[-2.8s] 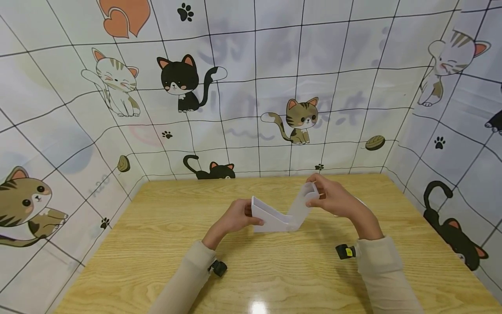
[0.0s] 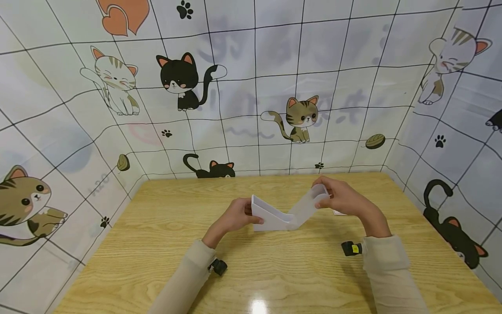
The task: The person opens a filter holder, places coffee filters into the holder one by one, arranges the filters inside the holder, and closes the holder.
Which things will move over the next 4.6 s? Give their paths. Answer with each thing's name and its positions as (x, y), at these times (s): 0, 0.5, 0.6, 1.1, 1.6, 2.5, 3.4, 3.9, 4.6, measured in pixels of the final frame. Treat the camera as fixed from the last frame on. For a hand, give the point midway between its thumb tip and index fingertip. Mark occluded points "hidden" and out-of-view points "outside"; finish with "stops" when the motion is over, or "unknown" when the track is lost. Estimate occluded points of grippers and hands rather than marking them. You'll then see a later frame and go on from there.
right hand: (316, 197) (318, 198) (318, 198) (321, 200) (323, 201) (325, 203) (367, 199) (368, 201) (367, 207)

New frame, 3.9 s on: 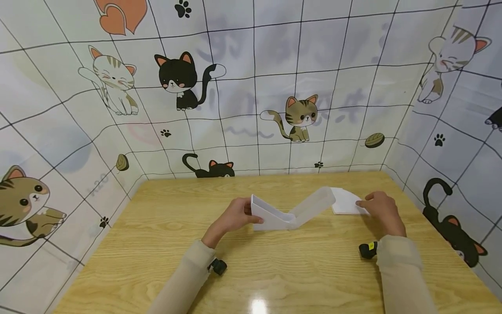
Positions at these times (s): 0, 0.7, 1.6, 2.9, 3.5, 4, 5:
white fan-shaped coffee filter: (346, 202) (346, 203) (346, 204) (349, 202) (351, 197) (353, 186) (343, 172)
right hand: (367, 201) (366, 207) (368, 207) (373, 203) (378, 200) (381, 189) (371, 174)

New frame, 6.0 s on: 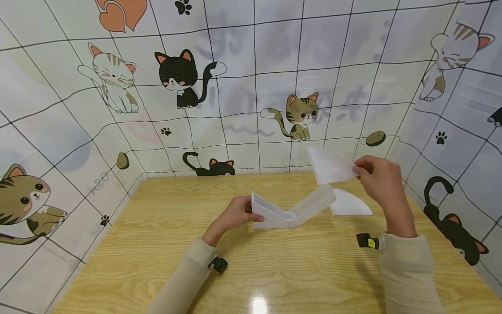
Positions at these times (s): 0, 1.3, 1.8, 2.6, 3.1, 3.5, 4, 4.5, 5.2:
white fan-shaped coffee filter: (330, 167) (304, 175) (293, 181) (280, 188) (274, 193) (271, 195) (270, 197) (268, 197) (266, 200)
right hand: (357, 166) (330, 172) (319, 176) (305, 183) (298, 187) (295, 190) (293, 193) (289, 196) (287, 201)

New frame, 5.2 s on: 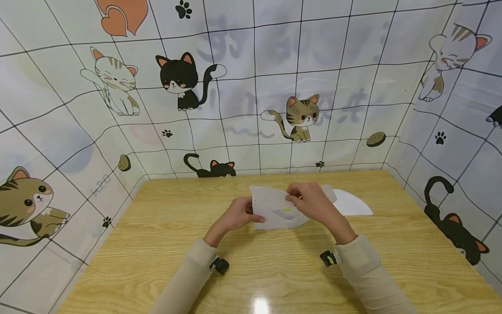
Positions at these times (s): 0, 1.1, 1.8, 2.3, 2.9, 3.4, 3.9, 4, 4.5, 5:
right hand: (289, 200) (289, 206) (287, 209) (287, 210) (289, 213) (290, 215) (286, 217) stops

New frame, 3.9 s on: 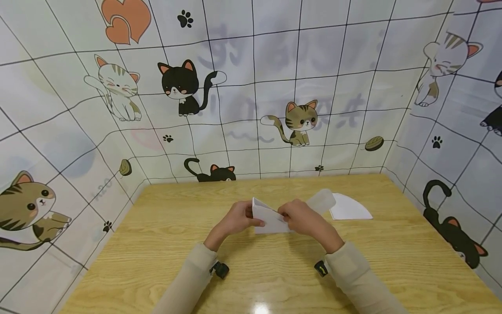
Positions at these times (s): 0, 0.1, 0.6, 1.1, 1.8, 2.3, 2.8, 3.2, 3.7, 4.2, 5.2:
right hand: (285, 220) (285, 220) (283, 220) (284, 221) (290, 215) (303, 198) (329, 182) (344, 179) (356, 186) (359, 198) (365, 207)

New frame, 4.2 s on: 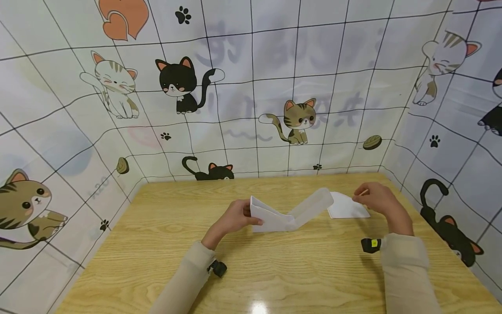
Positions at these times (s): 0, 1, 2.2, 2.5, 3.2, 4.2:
white fan-shaped coffee filter: (345, 207) (345, 207) (342, 205) (342, 205) (344, 199) (344, 187)
right hand: (357, 197) (362, 206) (366, 208) (368, 207) (368, 204) (367, 196)

